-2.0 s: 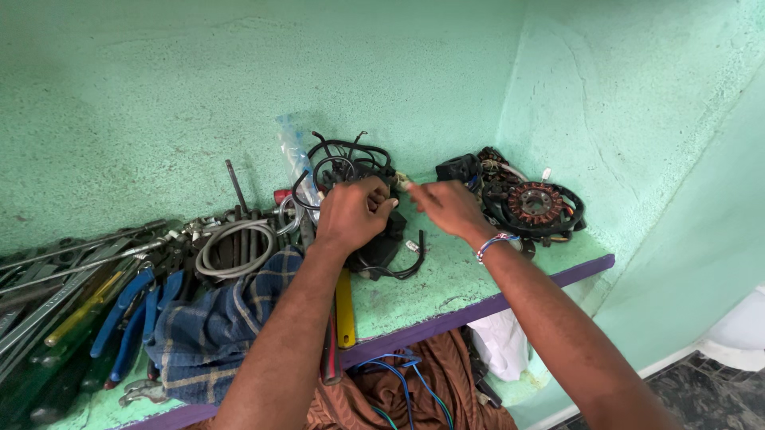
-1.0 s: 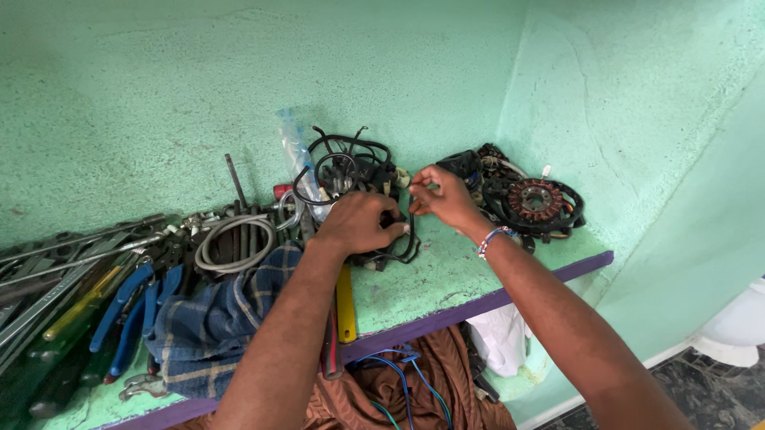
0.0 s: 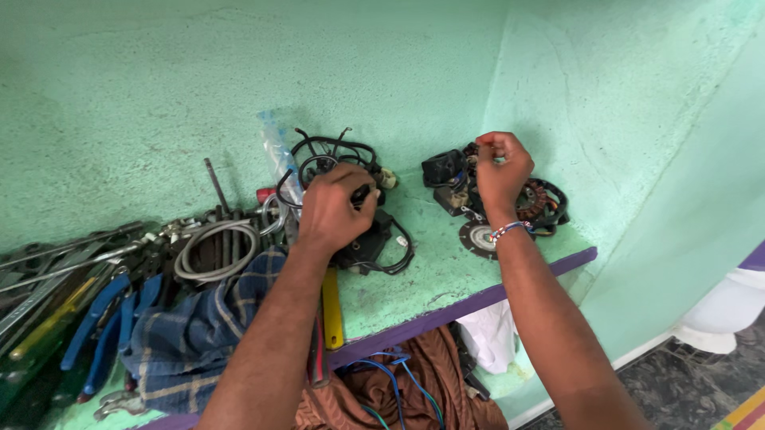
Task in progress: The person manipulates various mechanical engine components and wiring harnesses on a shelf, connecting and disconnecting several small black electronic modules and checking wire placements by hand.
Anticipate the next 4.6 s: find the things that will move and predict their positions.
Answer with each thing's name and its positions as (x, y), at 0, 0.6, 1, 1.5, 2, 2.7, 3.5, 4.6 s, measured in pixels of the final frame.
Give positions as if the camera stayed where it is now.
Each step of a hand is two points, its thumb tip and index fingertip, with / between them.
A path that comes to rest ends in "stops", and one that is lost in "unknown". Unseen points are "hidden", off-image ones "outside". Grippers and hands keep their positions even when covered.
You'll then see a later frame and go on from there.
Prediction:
small black rectangular module: (449, 199) (444, 195) (408, 206) (392, 207) (406, 205) (398, 204) stops
left hand: (373, 194)/(370, 182) (369, 194)/(368, 181) (371, 197)/(367, 186) (374, 201)/(370, 188) (390, 218)/(387, 192) (397, 224)/(396, 212) (390, 207)/(392, 181) (391, 209)/(392, 184)
right hand: (484, 145)/(480, 140) (451, 212)/(452, 204) (406, 213)/(404, 200) (396, 216)/(400, 203) (415, 204)/(407, 194) (475, 158)/(471, 154) (461, 138)/(468, 129) (473, 221)/(455, 204)

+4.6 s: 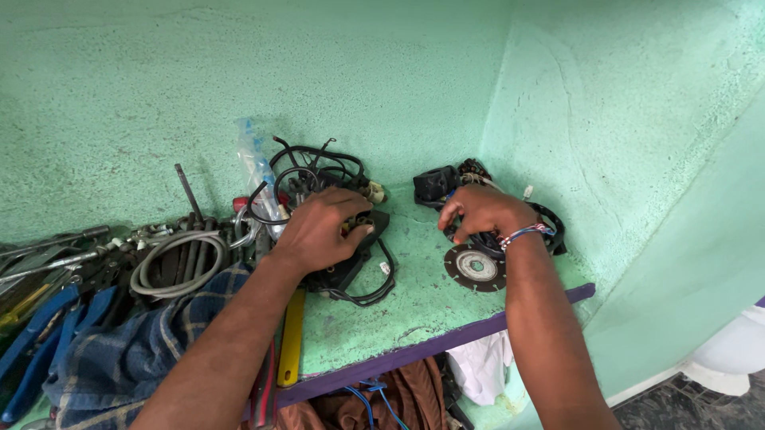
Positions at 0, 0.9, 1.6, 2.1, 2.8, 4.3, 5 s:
black switch housing with coiled cable and blue plug: (435, 185) (435, 185) (435, 185) (430, 189) (395, 162) (334, 189) (341, 198)
tiny black relay: (452, 227) (386, 198) hidden hidden hidden hidden hidden
left hand: (366, 231)/(369, 205) (359, 227)/(359, 207) (361, 226)/(361, 207) (362, 228)/(362, 210) (358, 227)/(362, 199) (347, 216)/(326, 156) (358, 222)/(340, 161)
right hand: (459, 245)/(442, 226) (389, 201)/(387, 200) (437, 166)/(426, 157) (416, 193)/(449, 164) (395, 187)/(405, 126) (354, 213)/(360, 144) (356, 211)/(347, 155)

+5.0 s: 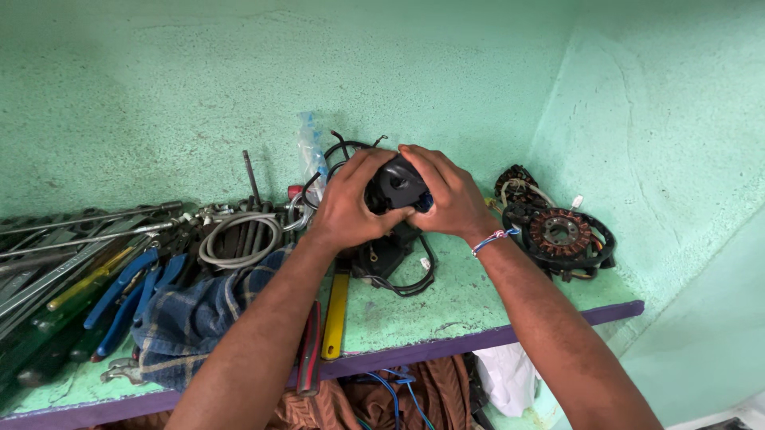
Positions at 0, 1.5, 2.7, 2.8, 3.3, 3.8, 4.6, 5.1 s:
black switch housing with coiled cable and blue plug: (397, 185) (374, 166) (343, 251) (343, 252) (347, 253) (351, 254) (332, 253) (325, 252)
left hand: (407, 212)/(396, 152) (376, 168)/(367, 151) (333, 148)/(333, 166) (336, 149)/(336, 168) (343, 156)/(339, 172) stops
right hand: (404, 202)/(403, 147) (392, 190)/(415, 126) (355, 275)/(330, 219) (350, 275)/(328, 219) (348, 279)/(326, 219) (355, 277)/(343, 234) (329, 281)/(335, 232) (334, 275)/(347, 254)

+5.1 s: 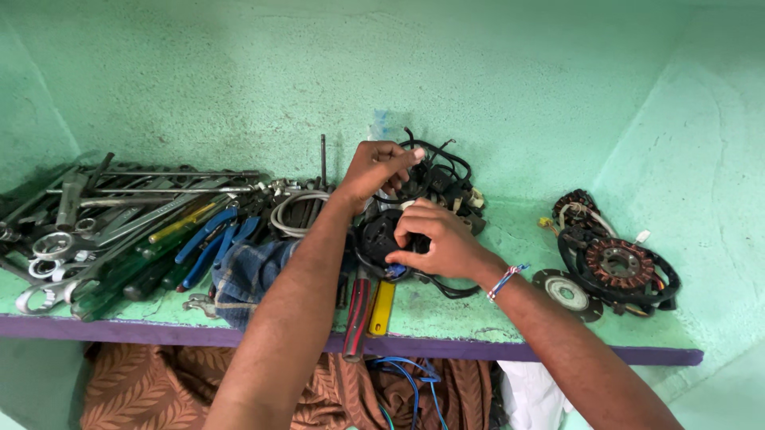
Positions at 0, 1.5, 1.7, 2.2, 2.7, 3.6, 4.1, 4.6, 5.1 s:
large copper stator with black cable: (618, 263) (618, 263) (618, 263) (618, 263) (618, 263) (618, 263) (618, 263) (618, 263) (639, 270)
left hand: (419, 154)/(408, 170) (438, 195)/(426, 204) (438, 199)/(425, 202) (439, 189)/(433, 176) (437, 193)/(435, 179) (440, 187)/(436, 181) (454, 195)/(446, 192) (592, 244)/(581, 218) (602, 258)/(571, 234)
right hand: (390, 262)/(406, 244) (468, 245)/(464, 226) (469, 240)/(464, 226) (485, 211)/(489, 195) (486, 218)/(484, 197) (503, 224)/(495, 212) (504, 294)/(489, 267) (604, 286)/(610, 268) (646, 288)/(706, 273)

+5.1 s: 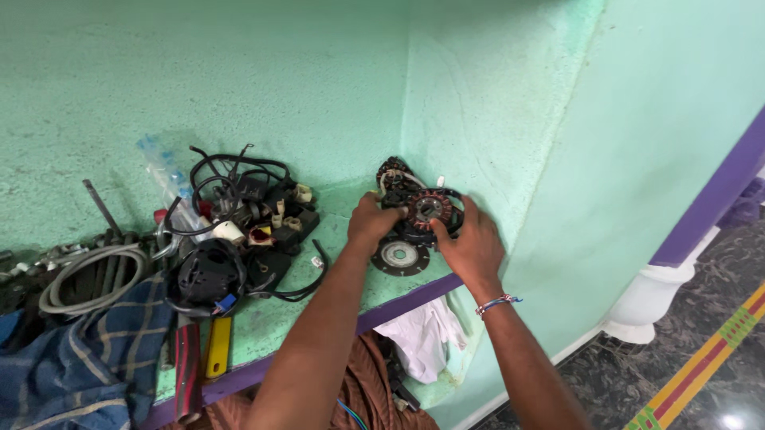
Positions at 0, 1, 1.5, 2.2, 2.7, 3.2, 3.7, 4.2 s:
large copper stator with black cable: (429, 211) (422, 207) (420, 208) (419, 210) (417, 215) (420, 200) (395, 181) (435, 229)
left hand: (404, 211)/(380, 200) (399, 219)/(371, 189) (403, 220)/(384, 191) (403, 221)/(392, 186) (413, 217)/(392, 188) (417, 199)/(400, 170) (383, 176)/(364, 163) (417, 222)/(400, 211)
right hand: (434, 224)/(466, 196) (433, 222)/(459, 179) (433, 226)/(454, 178) (433, 225)/(458, 179) (430, 227)/(456, 180) (438, 217)/(478, 185) (451, 221)/(457, 181) (460, 231)/(465, 202)

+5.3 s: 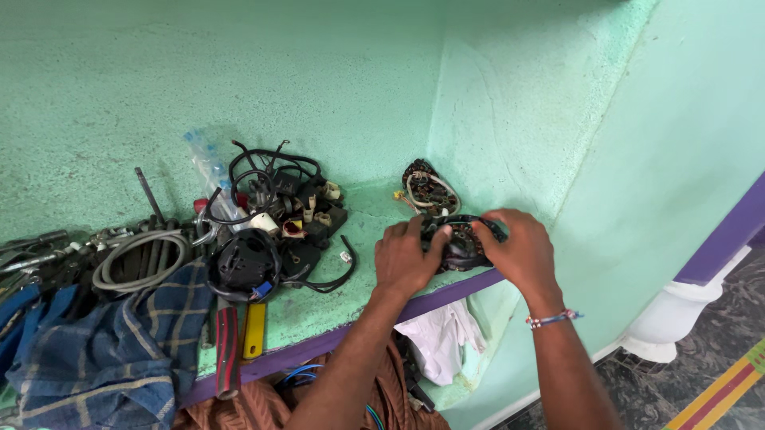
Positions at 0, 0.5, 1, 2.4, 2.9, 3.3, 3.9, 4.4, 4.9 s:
large copper stator with black cable: (463, 241) (440, 243) stops
small stator with grey cable and yellow plug: (429, 195) (429, 195) (416, 196) (417, 180) (410, 164) (398, 169) (387, 190) (375, 188) (370, 195)
left hand: (448, 233)/(420, 218) (397, 200)/(386, 189) (380, 219)/(382, 205) (394, 223)/(394, 212) (393, 191)/(384, 191) (360, 176)/(360, 176) (368, 174)/(363, 184) (369, 194)/(351, 177) (374, 198)/(342, 179)
right hand: (476, 224)/(487, 217) (396, 148)/(406, 144) (396, 200)/(412, 165) (435, 176)/(429, 158) (419, 154)/(423, 136) (406, 166)/(406, 145) (392, 191)/(388, 174) (387, 203)/(382, 168) (391, 222)/(388, 192)

